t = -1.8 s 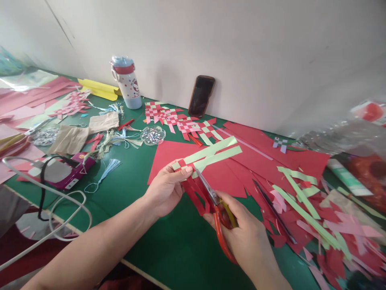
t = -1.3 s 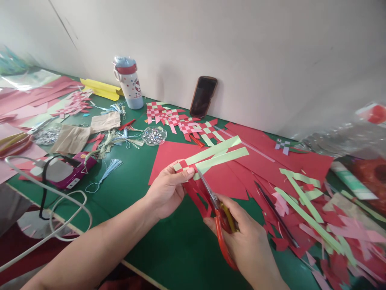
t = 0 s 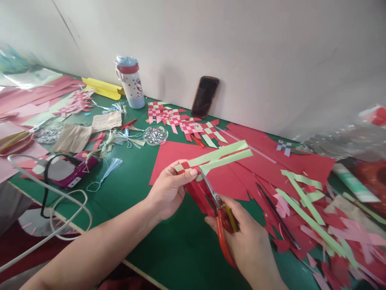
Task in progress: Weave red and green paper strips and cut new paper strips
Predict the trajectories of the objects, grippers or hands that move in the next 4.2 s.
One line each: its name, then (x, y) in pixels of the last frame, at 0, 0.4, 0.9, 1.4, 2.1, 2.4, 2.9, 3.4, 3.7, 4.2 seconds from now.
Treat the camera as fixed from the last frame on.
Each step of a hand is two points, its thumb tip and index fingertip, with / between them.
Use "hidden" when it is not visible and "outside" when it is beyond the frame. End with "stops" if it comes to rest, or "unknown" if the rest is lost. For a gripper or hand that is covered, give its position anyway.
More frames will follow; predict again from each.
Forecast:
scissors with red and yellow handles: (220, 209) (220, 210) (236, 206) (249, 218) (247, 225) (247, 225) (247, 225) (247, 225) (247, 226) (270, 231)
red and green woven paper piece: (195, 167) (195, 167) (186, 163) (186, 168) (183, 168) (175, 161) (185, 170) (195, 183) (195, 183) (193, 179)
light green paper strip offcut: hidden hidden (211, 229) (211, 229) (211, 229) (200, 215) (295, 208) hidden hidden hidden
light green paper strip offcut: hidden (213, 167) (216, 166) (210, 176) (225, 191) (204, 218) (307, 209) hidden hidden hidden
left hand: (198, 170)/(192, 166) (199, 170)/(195, 165) (192, 162)/(187, 163) (197, 169)/(187, 161) (192, 169)/(183, 161) (178, 159)/(170, 153) (191, 170)/(186, 163) (203, 184)/(197, 178) (202, 183)/(198, 176) (201, 180)/(196, 174)
right hand: (211, 212)/(216, 196) (211, 213)/(216, 198) (223, 210)/(233, 193) (252, 228)/(256, 209) (214, 201)/(216, 210) (210, 231)/(210, 232) (298, 224)/(293, 225) (341, 232)/(343, 219) (251, 247)/(255, 226) (274, 253)/(284, 232)

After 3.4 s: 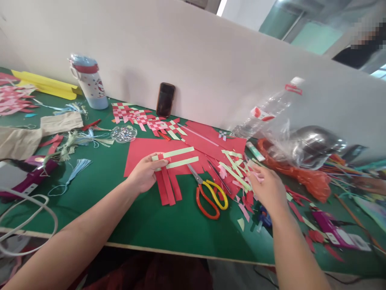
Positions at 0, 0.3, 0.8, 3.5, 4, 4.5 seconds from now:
scissors with red and yellow handles: (203, 184) (203, 185) (215, 183) hidden (190, 180) (188, 181)
red and green woven paper piece: (165, 162) (165, 162) (163, 159) (163, 150) (164, 153) (165, 154)
left hand: (171, 160)/(166, 158) (170, 160)/(166, 157) (169, 158)/(165, 155) (166, 148)/(160, 148) (168, 151)/(161, 149) (170, 153)/(163, 151)
right hand: (248, 175)/(249, 169) (207, 198)/(209, 186) (218, 196)/(223, 183) unknown

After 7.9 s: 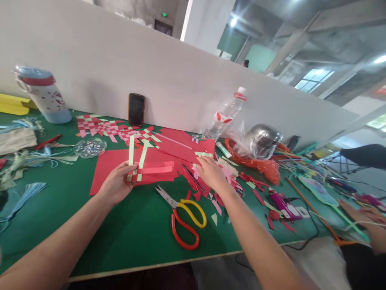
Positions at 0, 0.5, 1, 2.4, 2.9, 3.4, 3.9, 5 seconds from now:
red and green woven paper piece: (139, 172) (139, 171) (136, 171) (138, 171) (138, 173) (135, 173) (134, 173) (124, 229)
large red paper sheet with ragged edge: (187, 146) (187, 146) (187, 146) hidden (193, 154) stops
bunch of loose light green paper strips: (208, 161) (212, 172) (217, 167) (217, 170) (217, 170) hidden hidden hidden
left hand: (137, 167)/(134, 165) (138, 166)/(136, 164) (136, 166)/(133, 165) (138, 165)/(135, 165) (137, 166)/(135, 165) (135, 168)/(132, 166) (134, 168)/(131, 166) (118, 236)/(108, 195)
right hand: (197, 166)/(195, 159) (206, 165)/(207, 160) (198, 175)/(195, 167) unknown

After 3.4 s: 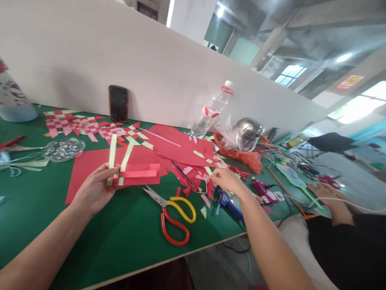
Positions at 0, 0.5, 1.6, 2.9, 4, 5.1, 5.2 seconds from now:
scissors with red and yellow handles: (167, 207) (167, 207) (167, 207) (156, 260) (147, 251) (151, 251) (151, 250)
red and green woven paper piece: (121, 175) (118, 175) (110, 236) (103, 213) (113, 215) (116, 215) (117, 215)
left hand: (120, 169)/(116, 168) (119, 170)/(115, 167) (103, 246)/(90, 202) (103, 213)/(97, 207) (114, 217)/(107, 203) (118, 216)/(111, 204) (118, 215)/(111, 204)
right hand: (210, 177)/(212, 175) (215, 157)/(218, 154) (178, 227)/(180, 213) (150, 283)/(157, 239) (145, 263)/(153, 228) (147, 263)/(154, 232) (148, 263)/(155, 231)

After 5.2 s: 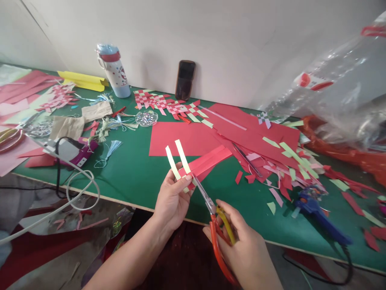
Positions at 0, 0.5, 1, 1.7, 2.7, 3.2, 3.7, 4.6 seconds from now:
scissors with red and yellow handles: (215, 214) (215, 215) (216, 216) (233, 211) (257, 180) stops
red and green woven paper piece: (188, 173) (190, 173) (191, 175) (179, 157) (183, 139) (182, 140) (182, 139) (197, 155)
red paper strip offcuts: hidden hidden hidden hidden (205, 180) (205, 176) (246, 151) hidden
left hand: (191, 173)/(182, 164) (194, 174)/(184, 165) (197, 177)/(187, 167) (184, 159)/(174, 151) (184, 140)/(179, 132) (184, 138)/(179, 132) (184, 140)/(179, 133) (200, 154)/(197, 146)
right hand: (210, 223)/(215, 202) (209, 224)/(216, 205) (211, 224)/(218, 205) (230, 220)/(234, 200) (212, 185)/(205, 167) (217, 179)/(214, 183) (260, 163)/(261, 166) (274, 144)/(270, 141)

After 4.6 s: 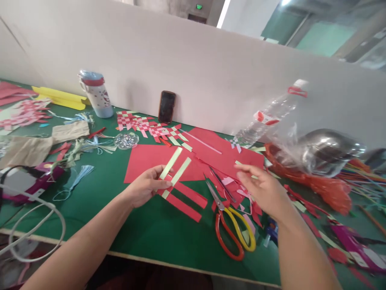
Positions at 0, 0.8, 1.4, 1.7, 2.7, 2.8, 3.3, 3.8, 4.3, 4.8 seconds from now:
scissors with red and yellow handles: (223, 212) (223, 212) (223, 212) (223, 212) (221, 211) (221, 212) (249, 217) (183, 201) (179, 198) (179, 198)
red and green woven paper piece: (171, 184) (180, 171) (179, 179) (178, 180) (173, 178) (171, 177) (166, 171) (160, 166) stops
left hand: (173, 183)/(172, 174) (174, 175)/(176, 176) (178, 180)/(180, 182) (176, 178)/(177, 182) (176, 180)/(173, 180) (175, 180)/(171, 178) (170, 172)/(167, 171) (165, 166)/(161, 164) (165, 166)/(160, 162) (165, 166)/(160, 166)
right hand: (238, 173)/(237, 168) (197, 174)/(194, 183) (190, 179)/(188, 186) (186, 182)/(184, 186) (227, 228)/(231, 213) (226, 226)/(230, 212) (236, 229)/(245, 206) (179, 210)/(185, 191) (175, 208)/(182, 190) (176, 209)/(181, 191)

